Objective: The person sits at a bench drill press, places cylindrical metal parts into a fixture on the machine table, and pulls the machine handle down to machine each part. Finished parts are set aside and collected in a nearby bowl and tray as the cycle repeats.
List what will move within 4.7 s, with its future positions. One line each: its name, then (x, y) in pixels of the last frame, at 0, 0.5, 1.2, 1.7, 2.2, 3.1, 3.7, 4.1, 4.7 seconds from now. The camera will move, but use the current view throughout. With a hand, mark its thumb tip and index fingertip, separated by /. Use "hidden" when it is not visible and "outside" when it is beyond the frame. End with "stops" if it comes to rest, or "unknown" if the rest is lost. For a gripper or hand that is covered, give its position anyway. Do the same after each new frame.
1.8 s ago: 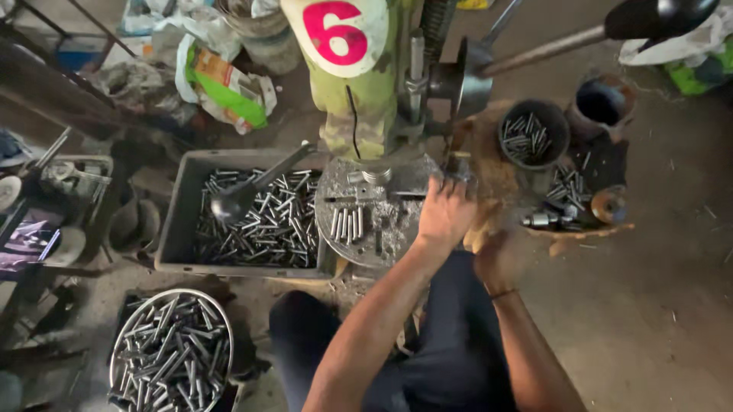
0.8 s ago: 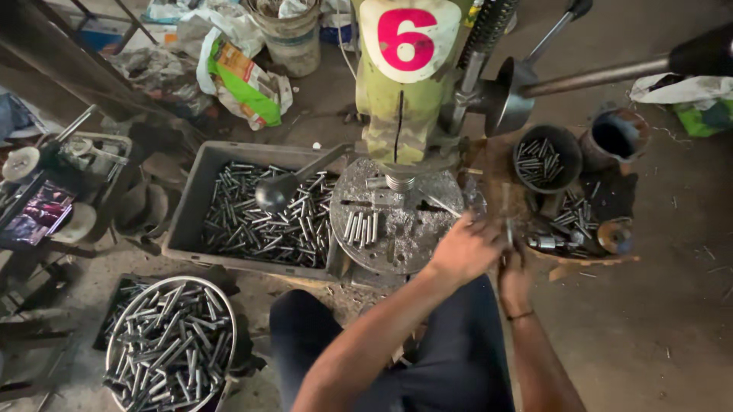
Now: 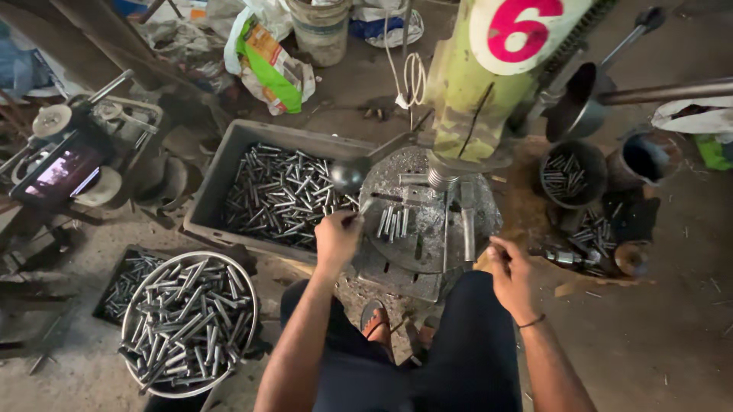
left hand: (361, 216)/(355, 211) (383, 194)/(385, 191) (386, 183)/(382, 191) (358, 202)/(360, 192) (454, 288)/(462, 265) (366, 224)/(361, 218) (395, 217)/(402, 202) (417, 219)/(400, 186) (426, 231)/(413, 211)
right hand: (489, 251)/(492, 239) (498, 255)/(501, 245) (519, 276)/(522, 269) (514, 283)/(516, 276) (531, 305)/(530, 295) (539, 318)/(540, 311) (524, 309)/(527, 305) (543, 303)/(544, 296) (538, 199)/(536, 195)

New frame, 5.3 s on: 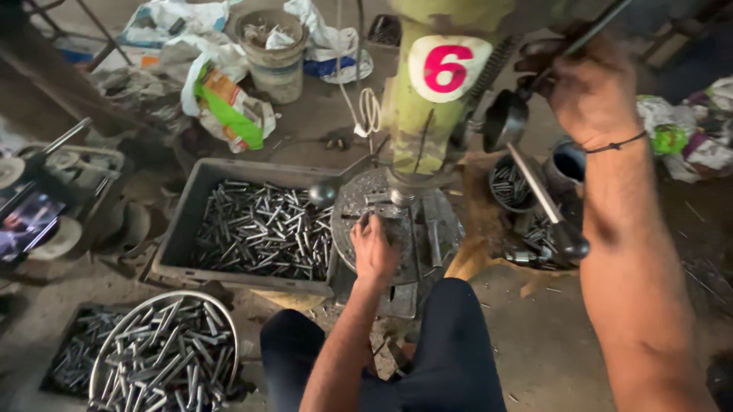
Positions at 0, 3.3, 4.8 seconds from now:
right hand: (566, 55)/(558, 28) (591, 71)/(564, 70) unknown

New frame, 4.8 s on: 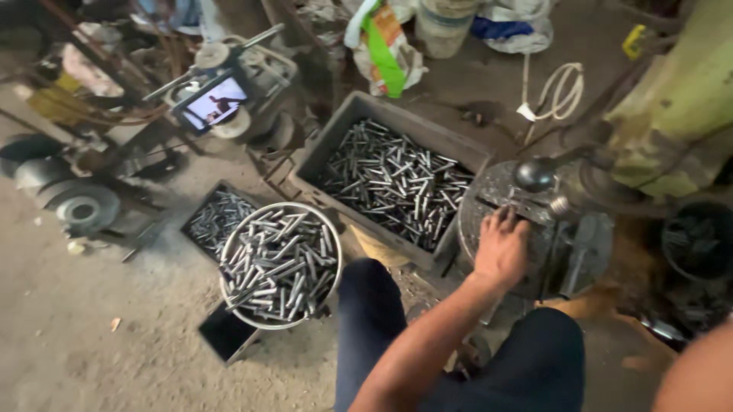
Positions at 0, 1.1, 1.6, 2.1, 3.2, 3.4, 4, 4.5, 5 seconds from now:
left hand: (523, 244)/(524, 224) (524, 244)/(520, 229) (521, 245)/(520, 226) (520, 254)/(516, 234) (524, 252)/(532, 204) (527, 252)/(537, 211) (542, 262)/(541, 231) (477, 219)/(468, 186) (517, 250)/(508, 226)

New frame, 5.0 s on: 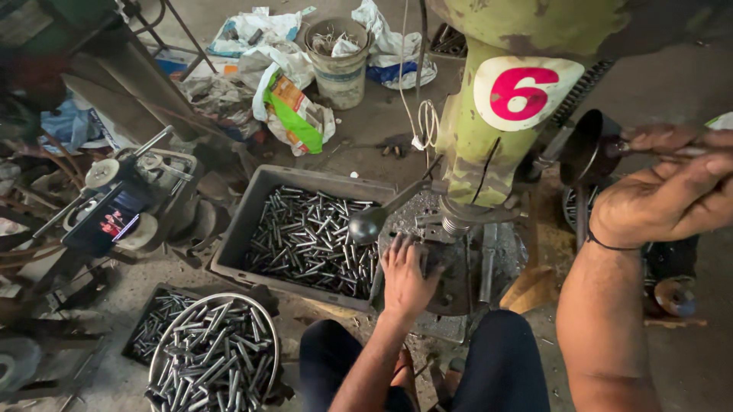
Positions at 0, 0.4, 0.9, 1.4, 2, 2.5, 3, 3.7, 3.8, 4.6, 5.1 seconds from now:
thick steel bar with squared end: (488, 263) (488, 263) (490, 265) (605, 282) (597, 284) (527, 268) (474, 256) (483, 270) stops
long thin steel rod: (468, 270) (468, 270) (477, 263) (476, 250) (463, 244) (491, 245) (462, 260) (467, 273) stops
short steel pin: (405, 261) (405, 261) (405, 261) (405, 261) (405, 261) (405, 261) (405, 261) (409, 241) (412, 239) hidden hidden
left hand: (440, 269)/(424, 250) (453, 308)/(456, 285) (489, 334)/(507, 321) (532, 289)/(541, 277) (517, 267)/(516, 259) (554, 285)/(556, 276) (450, 318)/(459, 300) (397, 251)/(397, 245) (400, 246)/(402, 241) (423, 227)/(421, 213) (398, 226)/(396, 210)
right hand: (720, 159)/(689, 143) (676, 96)/(680, 87) (503, 292)/(504, 279) (569, 296)/(563, 304) (514, 283)/(545, 261) (552, 288)/(542, 287) (478, 293)/(482, 272) (511, 300)/(509, 291) (512, 302)/(511, 294) (544, 272)/(545, 264) (545, 286)/(546, 279)

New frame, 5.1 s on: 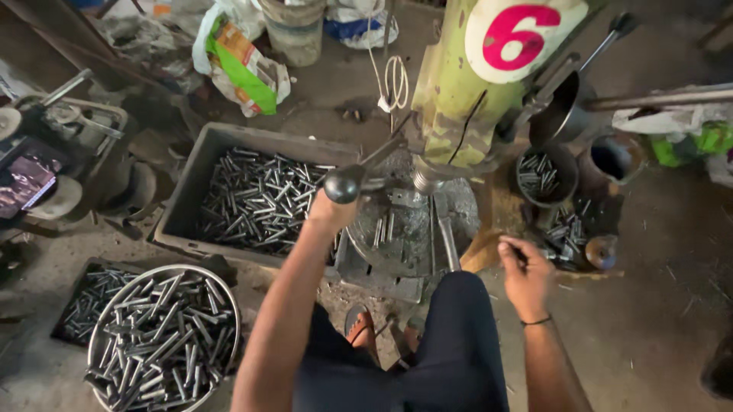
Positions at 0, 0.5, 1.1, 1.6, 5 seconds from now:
left hand: (363, 189)/(361, 173) (359, 191)/(355, 186) (360, 190)/(359, 174) (381, 202)/(388, 175) (162, 287)/(159, 292)
right hand: (501, 245)/(501, 239) (496, 246)/(498, 239) (511, 242)/(513, 236) (617, 51)/(578, 57) (647, 65)/(617, 68)

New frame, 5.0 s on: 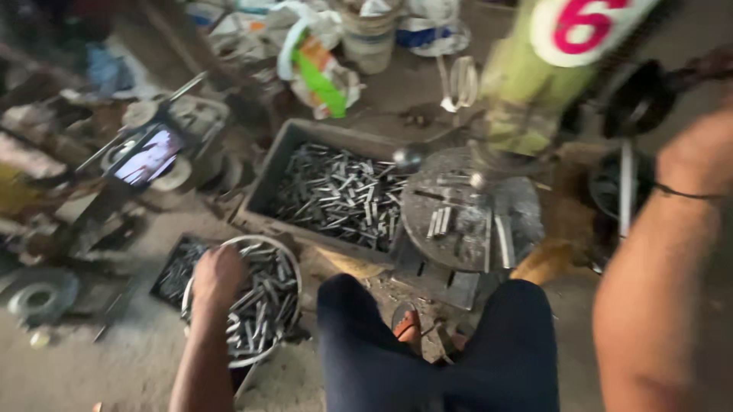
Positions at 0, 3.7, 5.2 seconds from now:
three-spoke drill press feed handle: (639, 100) hidden (656, 117)
left hand: (242, 257)/(240, 261) (462, 241)/(449, 210) (470, 234)/(457, 212)

